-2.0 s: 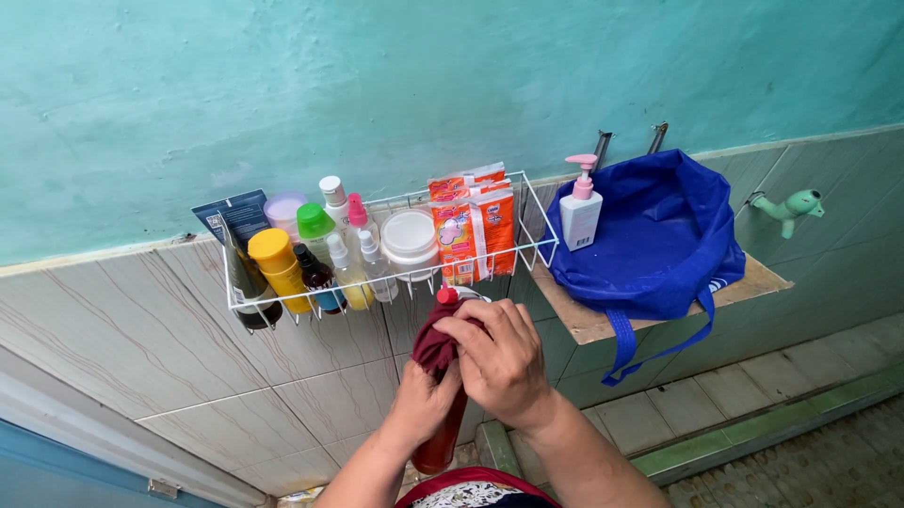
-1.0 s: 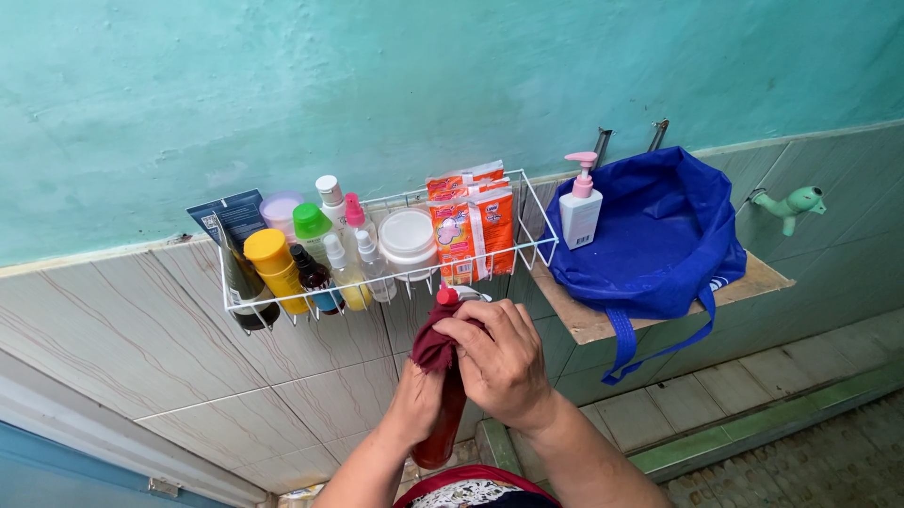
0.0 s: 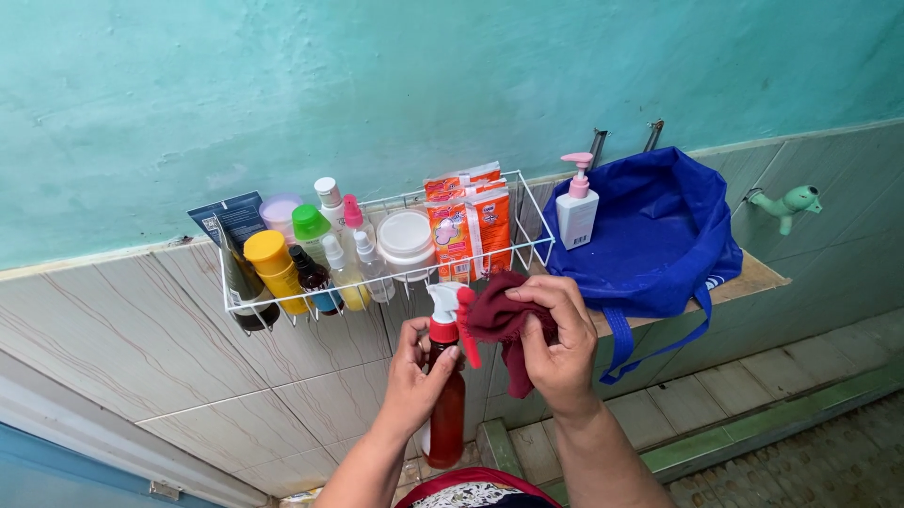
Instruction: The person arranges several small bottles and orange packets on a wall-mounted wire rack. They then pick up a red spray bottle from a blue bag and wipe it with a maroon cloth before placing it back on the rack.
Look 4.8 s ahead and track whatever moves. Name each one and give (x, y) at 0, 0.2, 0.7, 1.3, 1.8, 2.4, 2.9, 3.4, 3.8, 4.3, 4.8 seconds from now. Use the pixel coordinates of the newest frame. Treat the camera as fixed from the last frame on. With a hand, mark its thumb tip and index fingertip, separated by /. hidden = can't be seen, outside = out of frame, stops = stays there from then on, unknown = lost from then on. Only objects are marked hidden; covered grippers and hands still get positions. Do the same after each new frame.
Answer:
maroon cloth: (507, 322) (514, 320) (476, 303) (427, 341) (463, 302) (462, 313) (453, 324) (478, 301) (447, 331) (432, 343) (436, 349)
left hand: (454, 355)/(442, 329) (452, 353)/(446, 327) (471, 365)/(443, 335) (460, 369)/(454, 343) (468, 364)/(447, 326) (471, 371)/(453, 324) (459, 364)/(442, 321) (460, 362)/(444, 321) (453, 365)/(440, 327) (454, 369)/(452, 339) (455, 375)/(451, 350)
right hand: (526, 320)/(513, 295) (534, 316)/(525, 292) (503, 309)/(484, 285) (446, 346)/(428, 329) (485, 308)/(467, 291) (487, 313)/(468, 296) (480, 324)/(459, 304) (503, 307)/(481, 284) (473, 335)/(449, 314) (450, 351)/(436, 332) (449, 336)/(441, 328)

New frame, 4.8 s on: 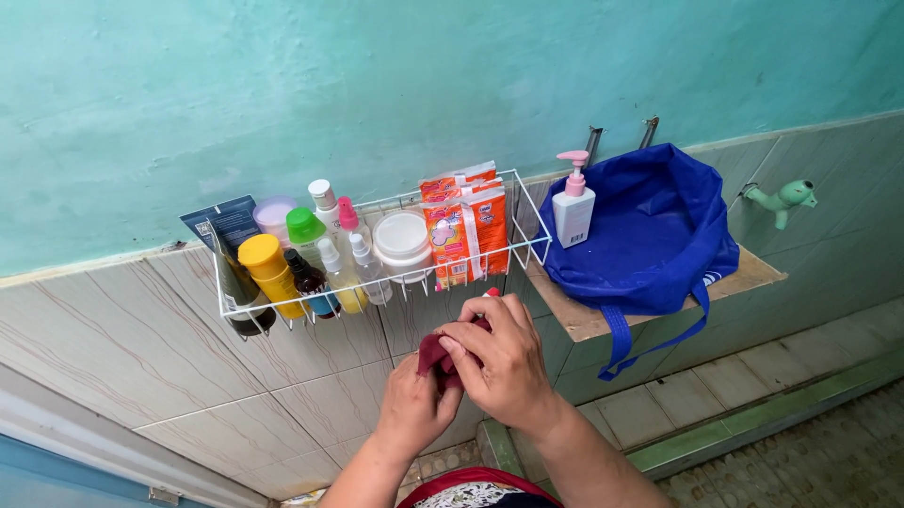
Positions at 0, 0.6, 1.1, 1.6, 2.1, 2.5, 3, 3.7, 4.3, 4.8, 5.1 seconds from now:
red spray bottle with white trigger head: (444, 381) (443, 385) (438, 392) (440, 384) (442, 387) (439, 386) (424, 386) (408, 369) (404, 370) (404, 374) (412, 372)
maroon cloth: (435, 354) (442, 357) (427, 359) (468, 335) (429, 365) (477, 349) (428, 333) (412, 323) (396, 337) (397, 341) (405, 337)
left hand: (455, 379)/(450, 354) (460, 384)/(453, 355) (452, 387)/(452, 363) (462, 378)/(445, 331) (455, 384)/(453, 356) (459, 386)/(446, 339) (444, 385)/(431, 337) (424, 358)/(425, 326) (423, 357)/(415, 332) (421, 368)/(418, 340) (429, 369)/(428, 343)
right hand: (449, 341)/(440, 333) (450, 338)/(446, 336) (439, 354)/(423, 330) (479, 315)/(465, 295) (442, 359)/(427, 334) (483, 313)/(470, 309) (437, 337)/(426, 302) (426, 345)/(411, 315) (413, 350)/(401, 314) (410, 353)/(407, 328) (417, 357)/(412, 328)

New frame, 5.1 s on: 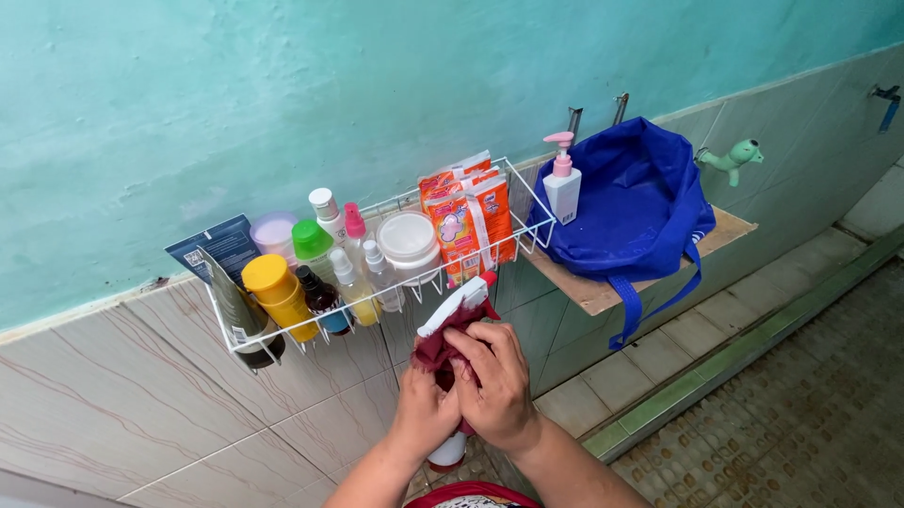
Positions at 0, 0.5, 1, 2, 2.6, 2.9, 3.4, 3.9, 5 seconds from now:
red spray bottle with white trigger head: (445, 378) (446, 377) (456, 396) (455, 406) (451, 405) (449, 404) (453, 404) (457, 407) (449, 400)
maroon cloth: (441, 343) (437, 348) (479, 322) (460, 340) (435, 353) (430, 374) (432, 366) (487, 331) (525, 352)
left hand: (462, 371)/(456, 345) (467, 372)/(463, 346) (479, 382)/(460, 335) (475, 390)/(455, 337) (462, 387)/(458, 360) (451, 390)/(453, 361) (465, 392)/(460, 376) (478, 391)/(464, 354) (433, 371)/(458, 339)
right hand: (455, 361)/(448, 332) (463, 365)/(448, 342) (495, 320)/(490, 301) (480, 342)/(469, 323) (465, 362)/(451, 344) (460, 383)/(442, 367) (463, 378)/(448, 359) (507, 315)/(497, 296) (547, 306)/(546, 290)

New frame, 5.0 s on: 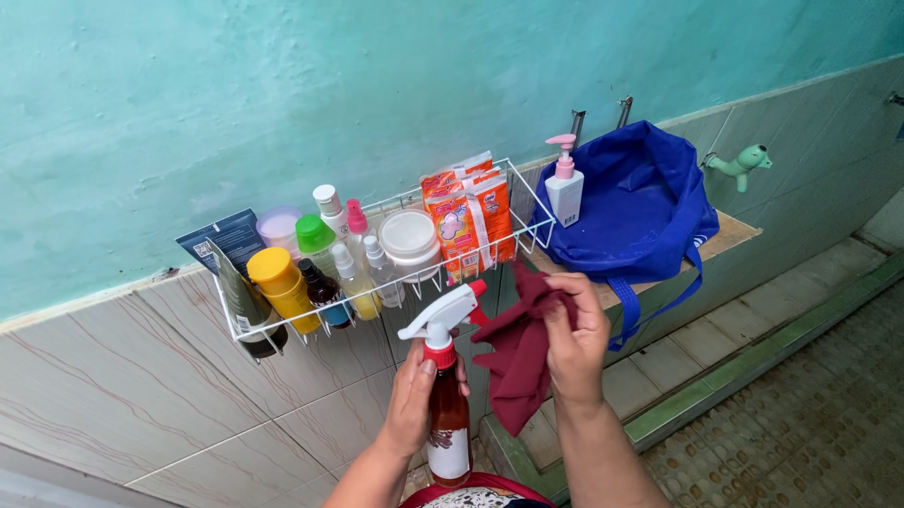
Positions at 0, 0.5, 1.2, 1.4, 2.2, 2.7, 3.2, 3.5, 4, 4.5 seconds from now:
red spray bottle with white trigger head: (445, 391) (440, 388) (455, 391) (453, 379) (462, 384) (456, 376) (453, 373) (448, 381) (453, 378) (456, 376)
maroon cloth: (520, 346) (477, 331) (511, 349) (503, 358) (494, 338) (523, 319) (464, 336) (430, 339) (444, 351) (444, 353)
left hand: (430, 362)/(456, 332) (418, 358)/(444, 332) (481, 388)/(468, 349) (482, 371)/(467, 337) (474, 391)/(472, 332) (477, 376)/(457, 326) (470, 373)/(460, 321) (462, 376)/(458, 369) (466, 377)/(453, 332) (469, 374)/(439, 301)
right hand: (542, 301)/(542, 285) (491, 330)/(485, 311) (519, 313)/(517, 294) (506, 335)/(501, 322) (501, 320)/(490, 297) (542, 293)/(535, 268) (469, 312)/(458, 293) (441, 335)/(425, 320) (458, 359)/(437, 338) (481, 383)/(445, 344)

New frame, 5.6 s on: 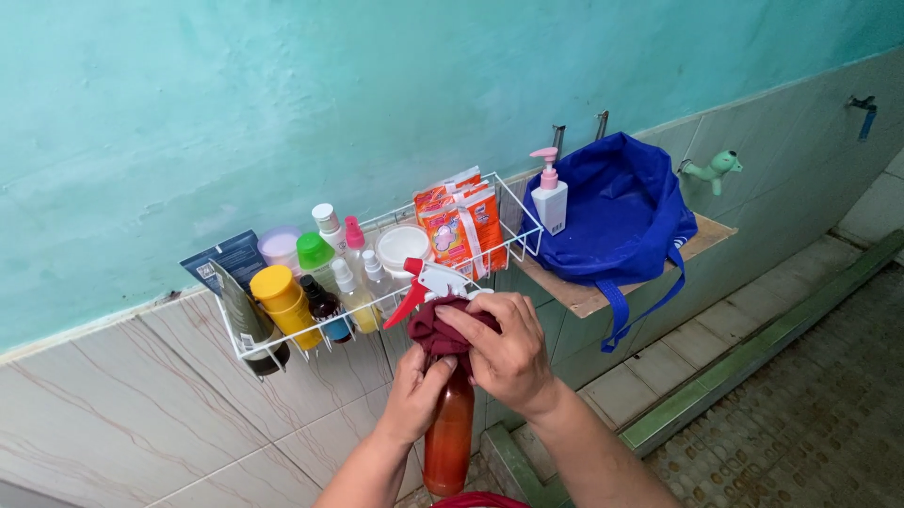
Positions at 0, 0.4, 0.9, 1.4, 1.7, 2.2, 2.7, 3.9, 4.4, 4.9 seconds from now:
red spray bottle with white trigger head: (449, 384) (444, 366) (479, 343) (511, 309) (532, 297) (525, 266) (534, 268) (527, 294) (482, 284) (509, 263)
maroon cloth: (444, 326) (435, 341) (473, 286) (520, 289) (549, 252) (537, 279) (551, 272) (534, 287) (545, 347) (540, 313)
left hand: (447, 366)/(459, 350) (434, 353)/(432, 290) (471, 319)/(483, 300) (493, 275)/(486, 240) (510, 267)/(518, 241) (496, 240)/(506, 209) (508, 247)/(525, 222) (516, 261)/(519, 262) (441, 243)/(448, 244) (520, 263)/(492, 230)
right hand: (471, 333)/(444, 310) (473, 352)/(444, 328) (503, 294)/(476, 264) (547, 278)/(519, 266) (569, 236)/(543, 223) (569, 298)/(546, 266) (547, 299)/(538, 242) (537, 280)/(512, 313) (539, 347)/(500, 318) (516, 341)/(519, 275)

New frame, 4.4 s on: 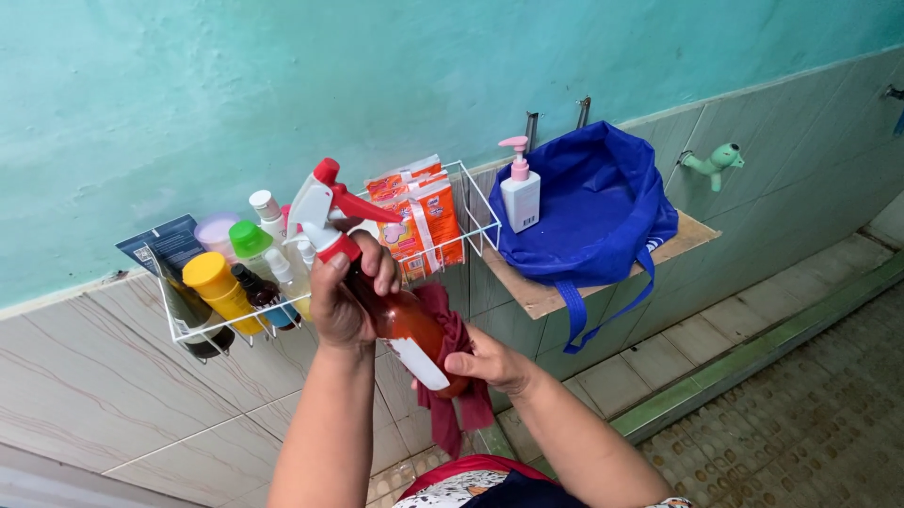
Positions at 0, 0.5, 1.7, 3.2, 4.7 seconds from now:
red spray bottle with white trigger head: (386, 301) (414, 280) (426, 327) (400, 304) (403, 286)
maroon cloth: (453, 370) (463, 330) (402, 338) (372, 314) (449, 329)
left hand: (340, 256)/(352, 256) (421, 282)/(403, 242) (386, 306)/(401, 264) (374, 296)/(378, 259) (395, 282)/(388, 237)
right hand: (444, 370)/(413, 334) (434, 358)/(446, 287) (410, 366)/(396, 294) (404, 333)/(376, 290) (415, 360)/(439, 323)

